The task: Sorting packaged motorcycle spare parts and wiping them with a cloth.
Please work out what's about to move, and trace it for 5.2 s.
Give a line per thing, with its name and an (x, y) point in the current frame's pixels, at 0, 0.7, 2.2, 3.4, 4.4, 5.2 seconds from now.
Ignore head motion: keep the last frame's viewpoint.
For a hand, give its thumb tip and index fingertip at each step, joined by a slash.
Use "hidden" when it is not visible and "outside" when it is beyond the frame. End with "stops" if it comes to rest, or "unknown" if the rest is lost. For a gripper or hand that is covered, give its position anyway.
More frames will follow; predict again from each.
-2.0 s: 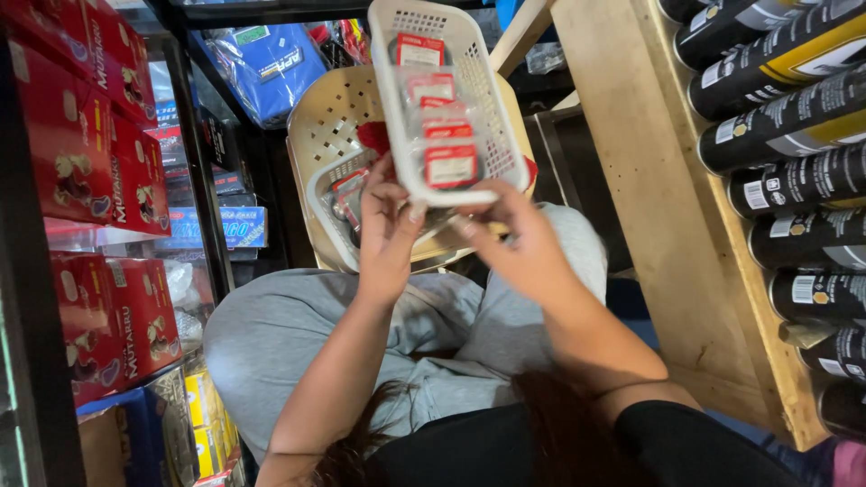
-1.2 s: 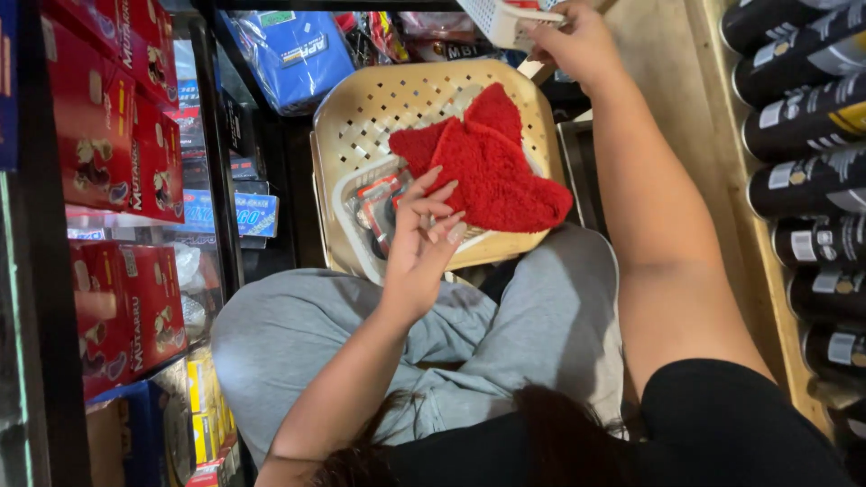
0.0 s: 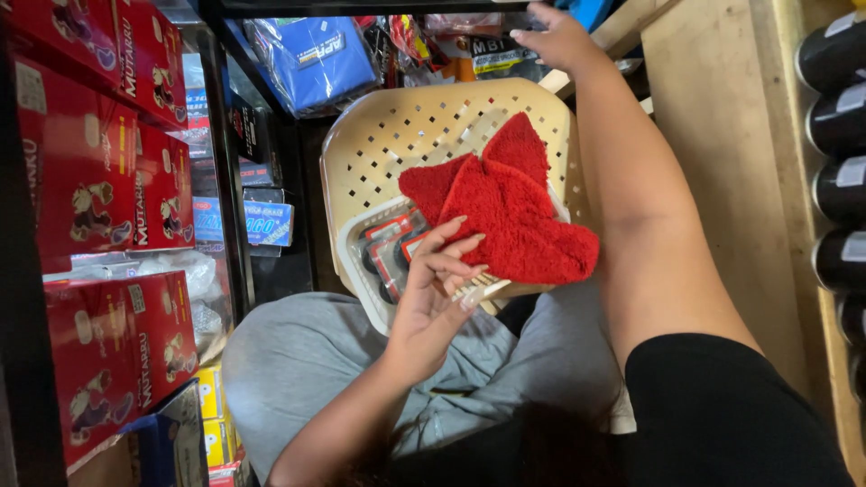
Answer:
white basket of larger packaged parts: (395, 249) (395, 249) (427, 254) stops
red cloth: (501, 210) (481, 178) (481, 160) (607, 214) hidden (558, 197)
left hand: (473, 301)/(463, 270) (495, 295)/(495, 273) (423, 258)/(407, 246) (535, 268)/(522, 221) (538, 272)/(514, 227) (526, 271)/(523, 222)
right hand: (513, 37)/(524, 7) (475, 275)/(466, 215) (569, 179)/(566, 149) (712, 257)/(718, 235) unknown

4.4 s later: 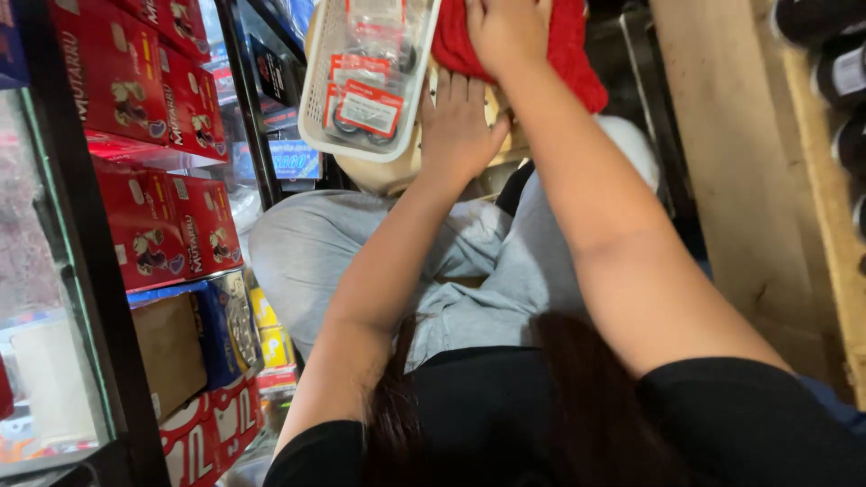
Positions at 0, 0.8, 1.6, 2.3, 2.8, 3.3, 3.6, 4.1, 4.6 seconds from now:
red cloth: hidden (533, 56) (528, 48) (529, 35) (525, 39) (523, 42) (525, 45) (504, 46) (503, 40)
left hand: (508, 114)/(477, 71) (494, 110)/(475, 52) (495, 119)/(479, 80) (501, 114)/(486, 76) (493, 113)/(466, 108) (472, 98)/(460, 73) (484, 105)/(468, 73) (477, 118)/(457, 80) (457, 110)/(449, 93)

